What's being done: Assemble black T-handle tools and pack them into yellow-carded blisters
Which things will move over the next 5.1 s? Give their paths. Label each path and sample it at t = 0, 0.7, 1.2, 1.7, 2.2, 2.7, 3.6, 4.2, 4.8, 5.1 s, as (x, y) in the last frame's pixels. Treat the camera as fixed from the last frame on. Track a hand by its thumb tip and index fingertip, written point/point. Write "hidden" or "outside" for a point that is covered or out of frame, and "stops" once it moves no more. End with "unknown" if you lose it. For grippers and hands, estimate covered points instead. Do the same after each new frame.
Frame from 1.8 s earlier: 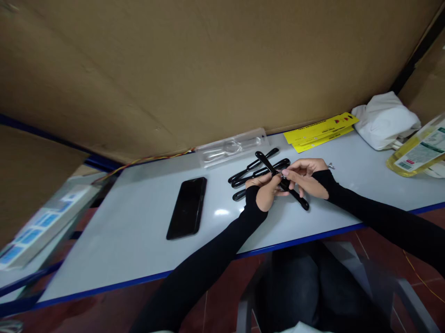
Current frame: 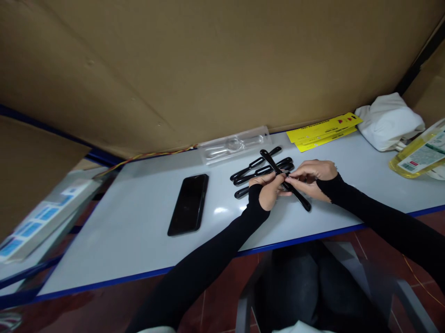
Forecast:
right hand: (287, 179)/(291, 182) (286, 182)/(296, 180) (292, 182)/(292, 178) (287, 184)/(299, 178) (288, 185)/(300, 184) (293, 181)/(305, 186) (284, 181)/(295, 179) (287, 191)/(293, 192) (292, 185)/(291, 180) (291, 185)/(286, 188)

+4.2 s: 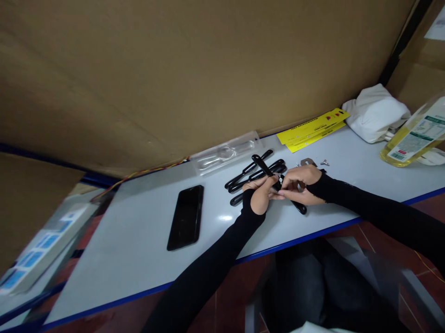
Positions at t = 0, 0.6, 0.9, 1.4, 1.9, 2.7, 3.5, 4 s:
black T-handle tool: (279, 183) (277, 183) (278, 184) (283, 188) (287, 191) (286, 191) (287, 190) (284, 185)
small silver screw: (281, 179) (278, 177) (279, 180) (284, 181) (289, 185) (290, 185) (289, 184) (285, 178)
left hand: (281, 176)/(280, 176) (277, 174)/(276, 176) (278, 176)/(279, 175) (287, 180)/(285, 182) (290, 182)/(288, 183) (291, 181)/(289, 183) (290, 180)/(291, 185) (285, 177)/(286, 182)
right hand: (280, 193)/(286, 193) (284, 186)/(283, 181) (283, 187)/(279, 189) (282, 184)/(282, 178) (289, 195)/(284, 178) (289, 196)/(282, 181) (289, 193)/(281, 178) (282, 182)/(280, 172)

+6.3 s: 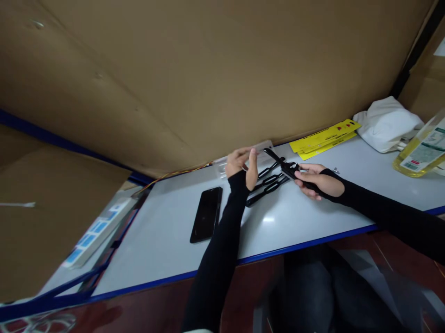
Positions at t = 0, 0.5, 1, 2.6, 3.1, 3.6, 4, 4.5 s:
black T-handle tool: (291, 171) (300, 165) (300, 160) (306, 203) (299, 201) (291, 193) (280, 196) (284, 201)
clear plastic blister: (245, 158) (245, 151) (300, 188) (301, 203) (296, 200) (285, 192) (272, 196) (273, 206)
yellow backing card: (325, 136) (325, 136) hidden hidden hidden (337, 132) (339, 130) (325, 137)
small silver screw: (294, 166) (303, 161) hidden hidden hidden hidden hidden hidden
left hand: (257, 153)/(257, 154) (231, 155)/(230, 151) (294, 172)/(280, 166) (312, 201)/(315, 187) (308, 203)/(315, 188) (301, 195)/(306, 184) (289, 198)/(298, 189) (292, 191)/(303, 187)
right hand: (291, 173)/(298, 176) (293, 166)/(304, 168) (301, 166)/(297, 155) unknown

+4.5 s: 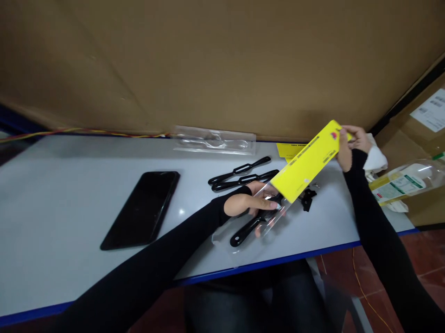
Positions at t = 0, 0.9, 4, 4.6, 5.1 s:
yellow backing card: (313, 150) (281, 158) (39, 210) stops
clear plastic blister: (215, 142) (215, 142) (217, 142) (206, 142) (220, 145)

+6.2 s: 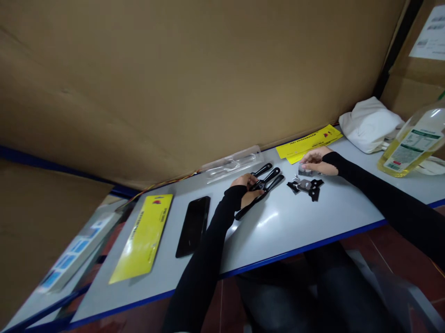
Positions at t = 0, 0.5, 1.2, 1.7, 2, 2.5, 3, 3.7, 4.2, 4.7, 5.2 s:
black T-handle tool: (256, 186) (262, 184) (275, 180) (274, 179) (273, 179) (273, 179) (269, 180) (277, 185) stops
silver metal blade: (305, 168) (280, 168) (276, 176) (276, 178) (274, 178) (274, 178) (270, 179) (279, 184) hidden hidden hidden
right hand: (300, 168)/(301, 165) (278, 164)/(287, 160) (278, 178)/(277, 173) (276, 181)/(277, 179) (276, 180)/(276, 177) (275, 177)/(277, 179) (317, 181)/(310, 172) (305, 173)/(306, 176) (280, 185)/(280, 189) (281, 184)/(278, 186) (282, 183)/(284, 179)

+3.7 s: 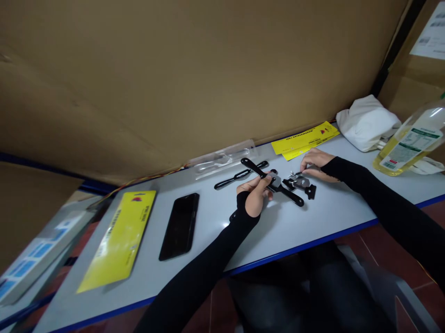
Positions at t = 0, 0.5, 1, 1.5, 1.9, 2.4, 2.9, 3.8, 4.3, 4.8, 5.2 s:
left hand: (274, 175)/(272, 173) (276, 174)/(275, 175) (276, 173)/(277, 175) (279, 174)/(277, 180) (279, 174)/(278, 180) (276, 173)/(276, 176) (272, 171)/(270, 174) (279, 176)/(279, 179) (279, 175)/(279, 179) (279, 177)/(280, 182) (280, 177)/(281, 185)
right hand: (302, 170)/(302, 173) (277, 182)/(276, 186) (277, 181)/(274, 184) (279, 180)/(280, 176) (279, 180)/(279, 177) (279, 178)/(278, 176) (293, 170)/(288, 167) (279, 184)/(278, 183) (278, 186)/(280, 186) (276, 188)/(289, 189) (274, 189)/(287, 187)

